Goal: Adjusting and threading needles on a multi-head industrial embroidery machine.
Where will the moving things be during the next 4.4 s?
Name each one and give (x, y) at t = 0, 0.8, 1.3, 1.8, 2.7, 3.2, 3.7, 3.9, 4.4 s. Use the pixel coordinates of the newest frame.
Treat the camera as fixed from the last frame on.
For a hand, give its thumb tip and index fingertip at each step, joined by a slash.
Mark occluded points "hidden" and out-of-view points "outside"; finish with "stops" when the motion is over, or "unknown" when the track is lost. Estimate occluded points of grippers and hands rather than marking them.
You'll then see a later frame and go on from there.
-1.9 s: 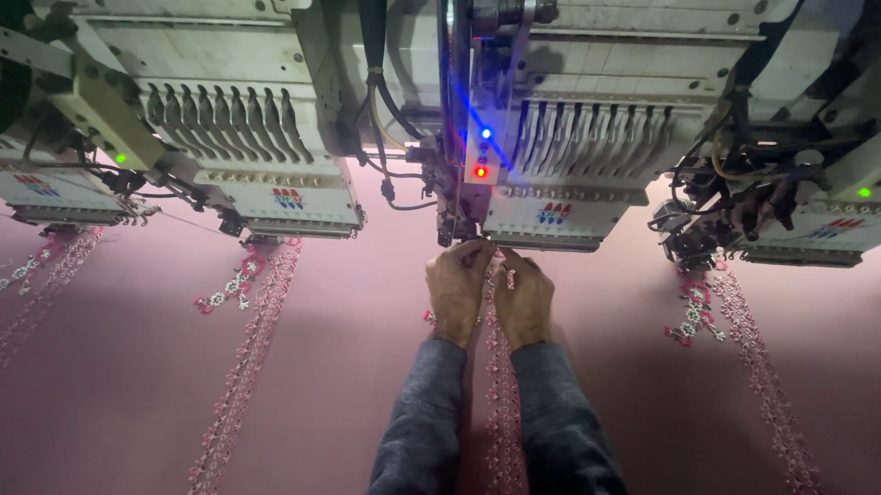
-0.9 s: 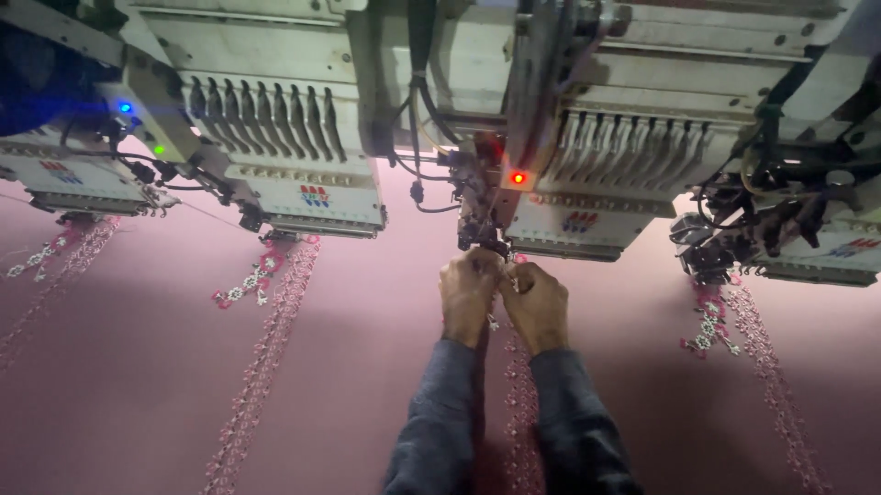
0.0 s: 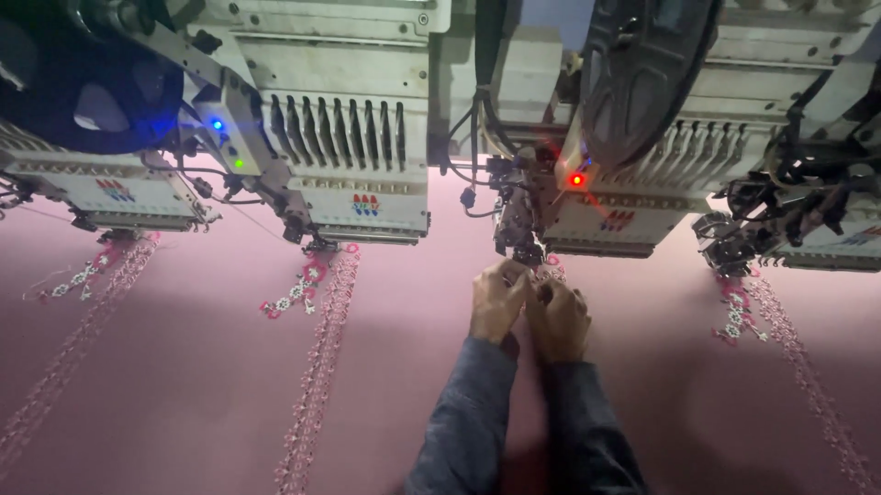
thin white embroidery thread: (533, 275) (527, 284) (527, 284) (525, 283) (527, 299) (542, 296) (572, 288) (586, 291) (573, 277)
left hand: (529, 273)/(529, 273) (474, 194)/(474, 178) (493, 193)/(492, 195) (494, 191)/(494, 193) (499, 265)/(503, 268) (542, 279)/(548, 275) (553, 295)/(562, 291) (577, 297)/(592, 296) (606, 296)/(609, 308)
right hand: (519, 279)/(533, 298) (523, 287)/(529, 298) (520, 285)/(529, 296) (520, 288)/(527, 299) (526, 301)/(534, 312) (531, 332)/(537, 331) (604, 287)/(587, 279) (609, 277)/(588, 268) (562, 281)/(550, 259)

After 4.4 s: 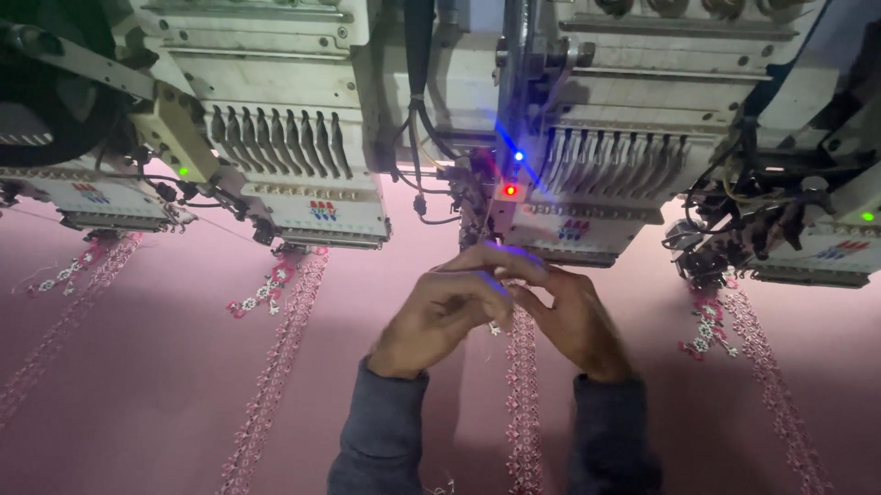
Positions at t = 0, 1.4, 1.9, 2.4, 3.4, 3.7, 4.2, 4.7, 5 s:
thin white embroidery thread: (504, 286) (509, 304) (499, 303) (505, 293) (498, 302) (495, 299) (490, 287) (499, 308) (506, 336)
left hand: (517, 308)/(519, 321) (493, 321)/(504, 313) (487, 291)/(495, 289) (506, 299)/(503, 290) (498, 305)/(496, 301) (495, 288)/(496, 305) (473, 270)/(481, 299) (495, 295)/(502, 287) (518, 311)/(514, 303)
right hand: (506, 289)/(496, 266) (518, 302)/(511, 302) (514, 309)/(509, 315) (532, 295)/(531, 280) (499, 311)/(498, 300) (499, 307)/(498, 296) (503, 297)/(506, 292) (494, 320)/(491, 311) (500, 374)/(493, 370)

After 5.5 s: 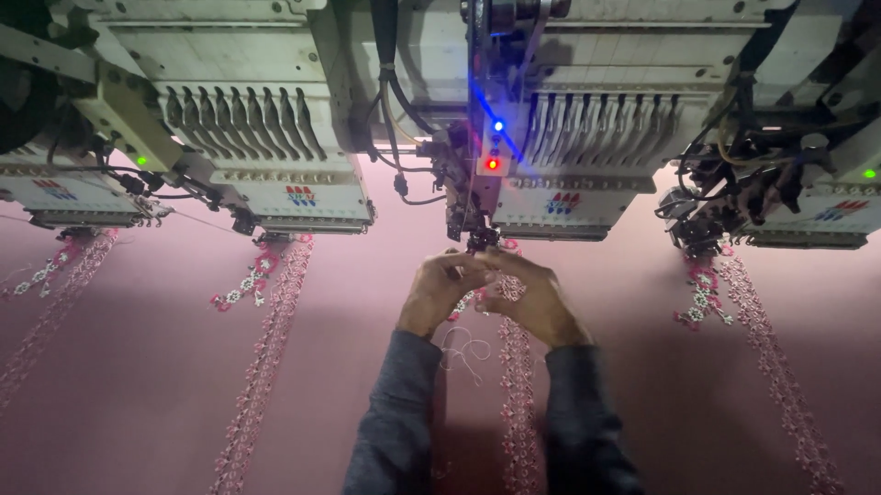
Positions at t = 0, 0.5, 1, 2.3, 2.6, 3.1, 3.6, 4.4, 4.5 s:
thin white embroidery thread: (479, 292) (490, 282) (485, 272) (479, 264) (482, 263) (481, 274) (495, 270) (490, 280) (489, 281)
left hand: (496, 281)/(491, 271) (490, 281)/(486, 273) (482, 256)/(483, 275) (459, 243)/(469, 270) (468, 253)/(468, 256) (469, 250)/(480, 271) (489, 271)/(487, 265) (490, 282)/(490, 276) (486, 284)/(489, 278)
right hand: (475, 308)/(480, 258) (487, 291)/(492, 275) (494, 281)/(493, 271) (493, 275)/(497, 268) (497, 271)/(501, 265) (487, 291)/(486, 281) (498, 284)/(508, 241) (486, 292)/(487, 274) (485, 291)/(487, 276)

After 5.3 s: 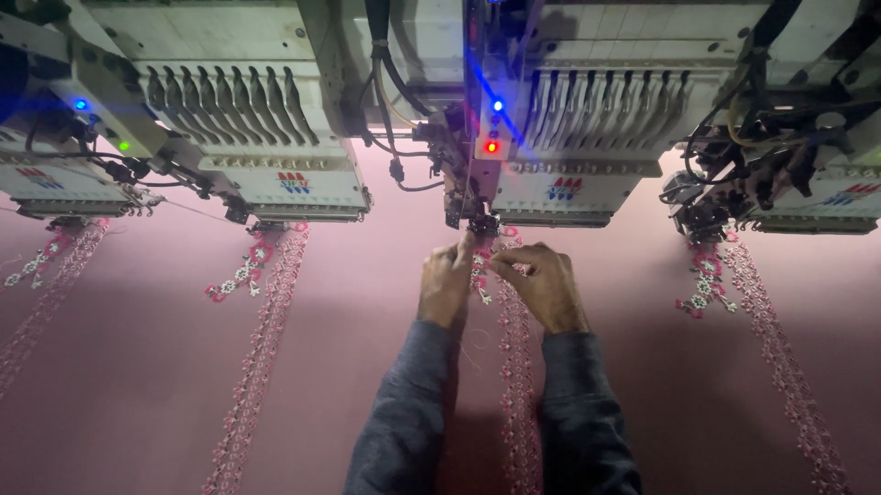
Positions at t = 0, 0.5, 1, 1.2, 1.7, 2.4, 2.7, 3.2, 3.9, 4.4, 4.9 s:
thin white embroidery thread: (482, 256) (487, 254) (489, 269) (490, 270) (493, 276) (489, 285) (491, 269) (492, 261) stops
left hand: (476, 234)/(484, 270) (472, 245)/(480, 248) (495, 246)/(491, 265) (492, 252)/(488, 249) (506, 259)/(504, 249) (499, 280)/(496, 271) (496, 280)/(492, 264) (500, 264)/(494, 260) (487, 257)/(482, 268) (477, 245)/(478, 249) (480, 256)/(478, 260)
right hand: (491, 267)/(492, 257) (494, 263)/(497, 256) (487, 284)/(483, 274) (488, 284)/(485, 275) (486, 293)/(483, 283) (477, 302)/(478, 275) (490, 279)/(491, 257) (495, 268)/(495, 256) stops

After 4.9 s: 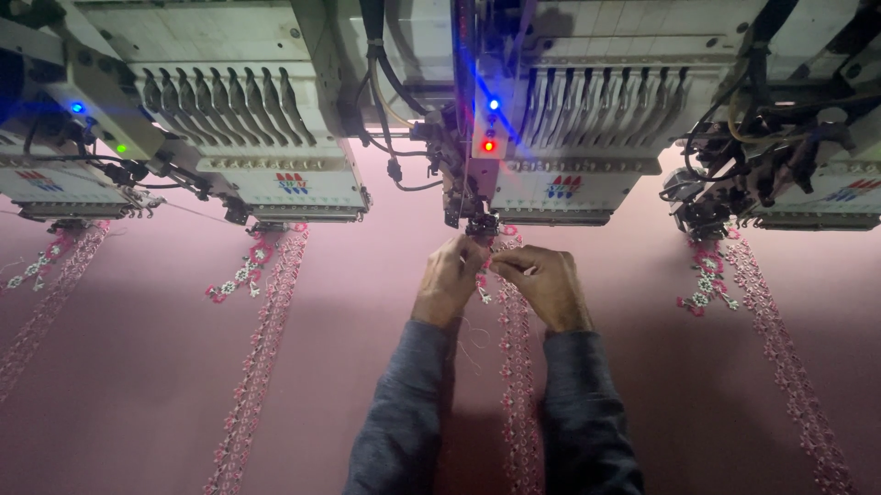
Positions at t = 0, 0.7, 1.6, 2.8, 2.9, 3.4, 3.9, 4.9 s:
thin white embroidery thread: (489, 257) (479, 252) (489, 237) (485, 244) (487, 248) (489, 263) (480, 256) (492, 251)
left hand: (479, 255)/(478, 258) (470, 231)/(476, 262) (473, 238)/(477, 255) (477, 242)/(479, 251) (478, 245)/(483, 243) (487, 259)/(498, 243) (471, 266)/(486, 261) (490, 268)/(486, 268)
right hand: (492, 267)/(489, 257) (494, 265)/(492, 256) (502, 237)/(512, 231) (495, 246)/(500, 239) (491, 255)/(495, 250) (484, 279)/(483, 263) (506, 266)/(476, 245) (498, 266)/(491, 270)

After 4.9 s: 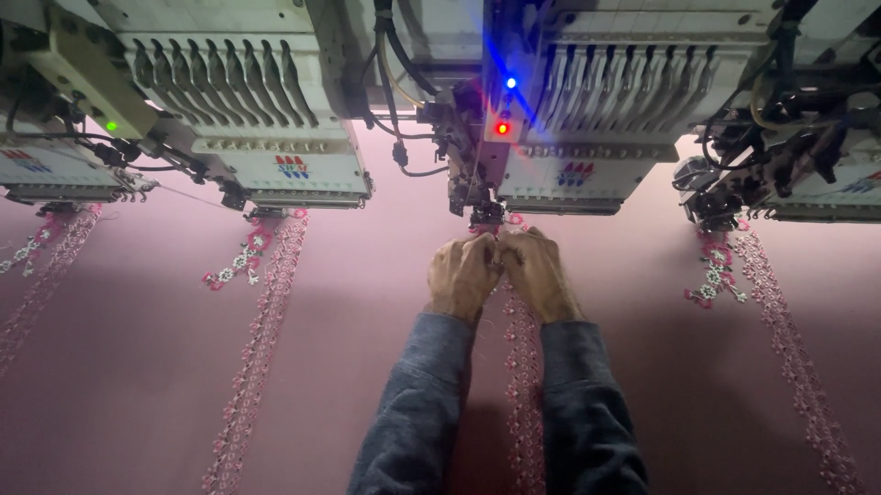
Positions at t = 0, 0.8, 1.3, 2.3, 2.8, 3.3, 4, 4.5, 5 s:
thin white embroidery thread: (497, 239) (487, 253) (486, 254) (479, 278) (474, 254) (503, 235) (501, 234) (503, 243) (508, 238)
left hand: (495, 257)/(490, 257) (479, 245)/(489, 233) (485, 245)/(488, 238) (480, 235)/(480, 237) (533, 258)/(532, 260) (510, 241)/(513, 240) (506, 237)/(507, 237) (504, 236)/(505, 235) (506, 234)/(507, 224)
right hand: (503, 255)/(496, 259) (498, 260)/(513, 226) (499, 268)/(514, 225) (569, 251)/(557, 245) (575, 253)/(551, 239) (554, 253)/(531, 235) (538, 257)/(518, 224) (501, 247)/(502, 237) (512, 242)/(511, 236)

